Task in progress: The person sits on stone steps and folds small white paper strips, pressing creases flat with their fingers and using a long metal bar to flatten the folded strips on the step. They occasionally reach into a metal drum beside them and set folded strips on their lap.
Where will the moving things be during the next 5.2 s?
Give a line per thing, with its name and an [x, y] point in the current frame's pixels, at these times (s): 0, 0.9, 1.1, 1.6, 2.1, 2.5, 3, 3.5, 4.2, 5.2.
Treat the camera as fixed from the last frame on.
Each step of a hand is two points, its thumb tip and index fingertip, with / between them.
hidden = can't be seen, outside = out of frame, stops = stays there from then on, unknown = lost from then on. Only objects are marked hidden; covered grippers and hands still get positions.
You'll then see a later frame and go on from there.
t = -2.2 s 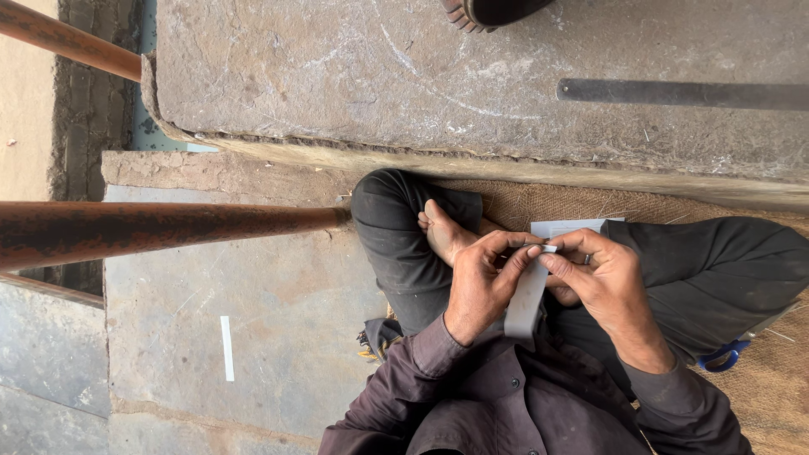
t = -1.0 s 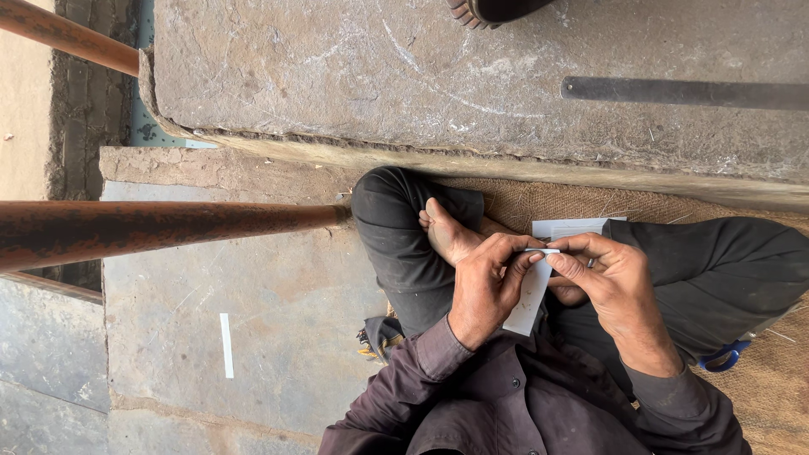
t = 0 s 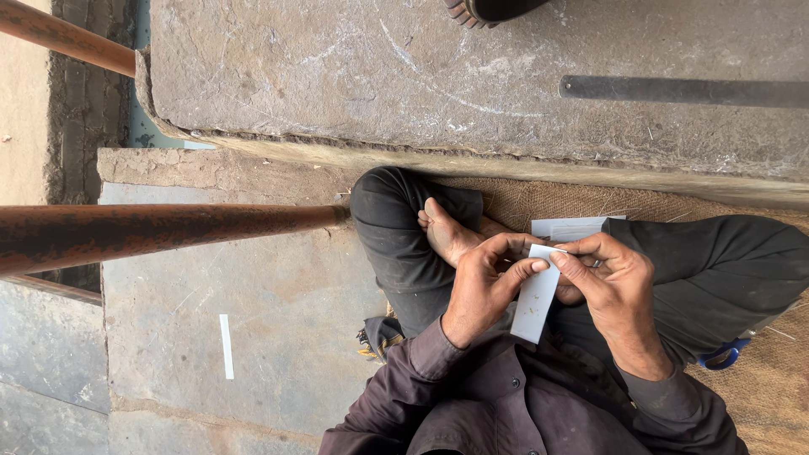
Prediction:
white paper strip: [536, 293] [528, 294] [532, 276] [430, 146] [473, 102] [475, 110] [478, 108] [477, 116] [478, 110] [478, 104]
long flat metal ruler: [686, 91] [686, 91] [686, 91] [686, 91] [686, 91] [701, 90] [677, 94] [662, 95] [682, 87] [654, 108]
left hand: [541, 262]/[537, 243] [540, 259]/[541, 247] [536, 255]/[539, 244] [535, 105]/[521, 104] [521, 141]/[533, 106] [560, 180]/[533, 107] [565, 180]/[536, 106] [564, 179]/[535, 115] [566, 182]/[536, 106] [539, 162]/[528, 109]
right hand: [559, 257]/[559, 252] [558, 256]/[554, 250] [558, 255]/[552, 250] [569, 239]/[564, 222] [586, 228]/[580, 211] [564, 90]/[579, 58] [538, 92]/[547, 74] [542, 100]/[549, 93] [530, 76]/[539, 63] [533, 116]/[544, 105]

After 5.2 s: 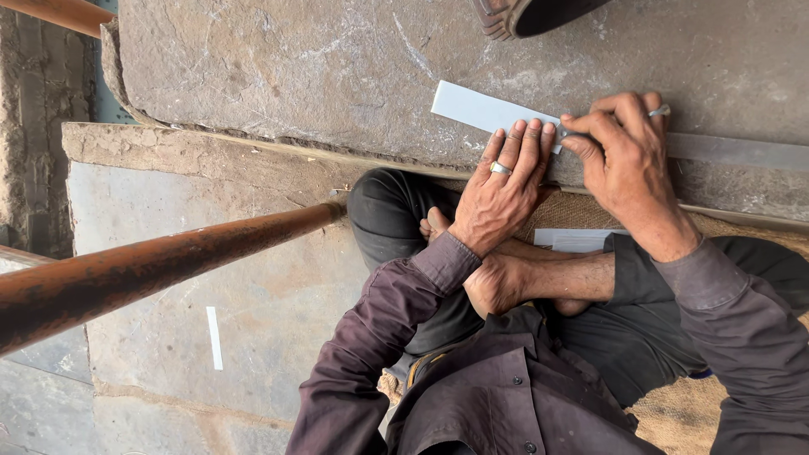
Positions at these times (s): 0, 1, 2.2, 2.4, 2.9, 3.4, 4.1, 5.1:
white paper strip: [494, 114] [498, 114] [532, 252] [566, 264] [547, 294] [552, 292] [547, 305] [438, 186]
long flat metal ruler: [691, 147] [707, 142] [751, 131] stops
left hand: [554, 181]/[550, 126] [568, 189]/[554, 108] [521, 238]/[521, 220] [543, 271]/[547, 251] [549, 286]/[554, 269] [547, 290]/[555, 272] [546, 292]/[555, 278] [543, 162]/[539, 140]
right hand: [555, 135]/[568, 123] [557, 111]/[570, 101] [553, 295]/[562, 266] [584, 281]/[608, 264] [568, 278]/[580, 274] [569, 284]/[578, 279] [564, 286]/[574, 280] [579, 256]/[595, 233]

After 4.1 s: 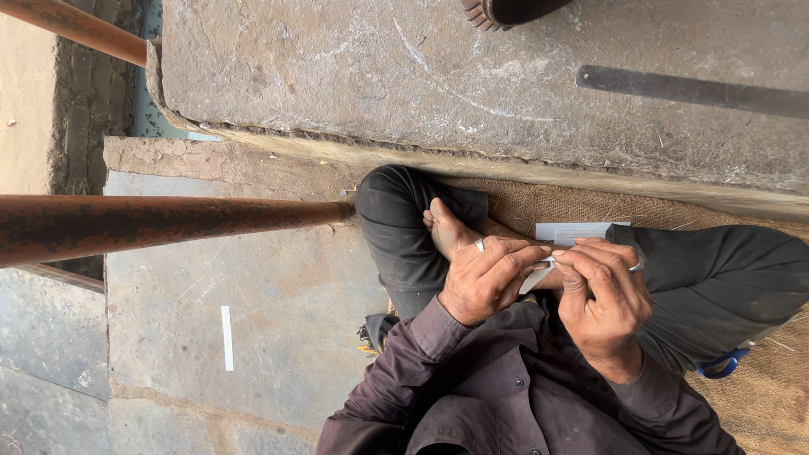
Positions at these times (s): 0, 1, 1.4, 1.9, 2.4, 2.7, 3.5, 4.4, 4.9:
white paper strip: [537, 274] [435, 174] [458, 122] [490, 112] [492, 119] [494, 125] [493, 116] [494, 123] [495, 110]
long flat metal ruler: [694, 91] [694, 91] [694, 91] [720, 96] [696, 114] [676, 118] [711, 102] [689, 127] [733, 99]
left hand: [537, 264]/[542, 246] [532, 148]/[528, 128] [550, 104]/[547, 68] [567, 154]/[556, 100] [573, 183]/[557, 116] [569, 186]/[556, 126] [568, 181]/[553, 117] [548, 177]/[542, 120] [553, 171]/[541, 105]
right hand: [553, 255]/[563, 249] [569, 232]/[583, 209] [585, 230]/[597, 210] [581, 85]/[602, 49] [568, 102]/[578, 88] [562, 113]/[569, 107] [555, 82]/[563, 69] [561, 126]/[559, 108] [577, 93]/[581, 71]

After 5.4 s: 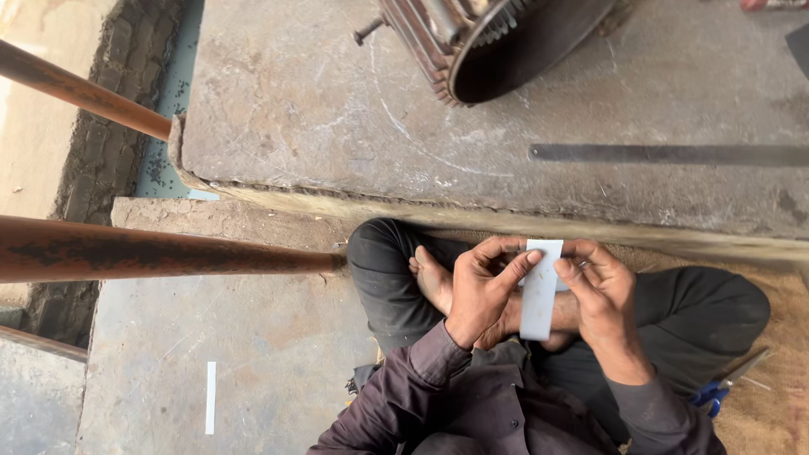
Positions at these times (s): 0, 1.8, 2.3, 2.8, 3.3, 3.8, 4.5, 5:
white paper strip: [540, 289] [594, 82] [570, 94] hidden hidden hidden hidden [549, 45]
left hand: [533, 258]/[532, 245] [453, 144]/[444, 128] stops
right hand: [561, 263]/[562, 249] [527, 21]/[530, 9] [508, 29]/outside [519, 36]/outside [528, 38]/[538, 12] [522, 37]/[528, 5] [552, 50]/[550, 37] [533, 44]/[553, 15]

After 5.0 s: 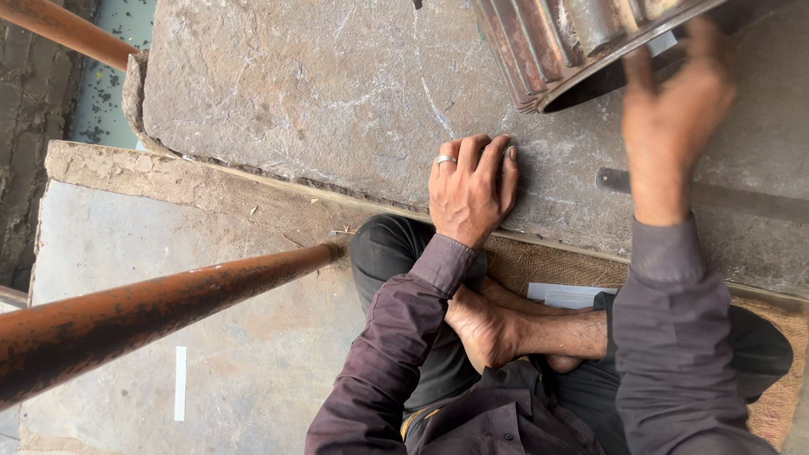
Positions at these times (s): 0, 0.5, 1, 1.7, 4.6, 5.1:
right hand: [640, 38]/[681, 3] [653, 42]/[669, 25] [649, 31]/[668, 6] [685, 23]/[678, 26] unknown

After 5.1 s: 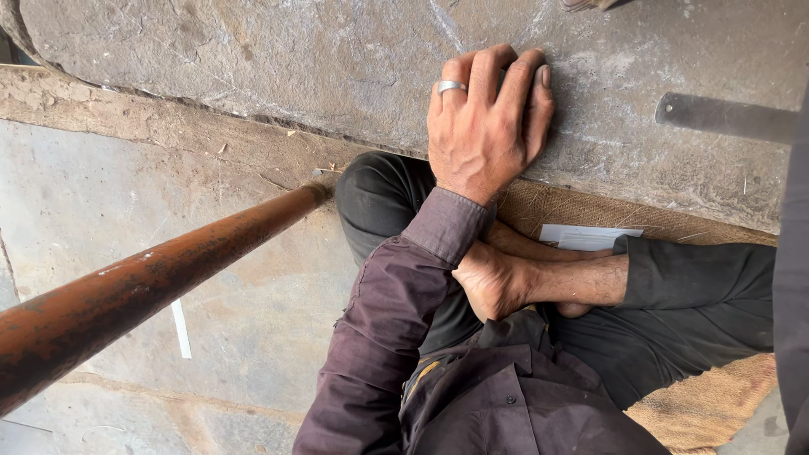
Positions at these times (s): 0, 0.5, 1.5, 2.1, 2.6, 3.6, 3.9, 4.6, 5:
white paper strip: hidden hidden [617, 254] [579, 325] [577, 330] [572, 341] [570, 347] [571, 326] [555, 301]
left hand: [542, 72]/[534, 47] [540, 68]/[531, 47] [555, 141]/[563, 116] [590, 280]/[589, 260] [588, 287]/[586, 269] [593, 302]/[591, 284] [591, 301]/[587, 281] [582, 303]/[584, 286] [554, 279]/[556, 269]

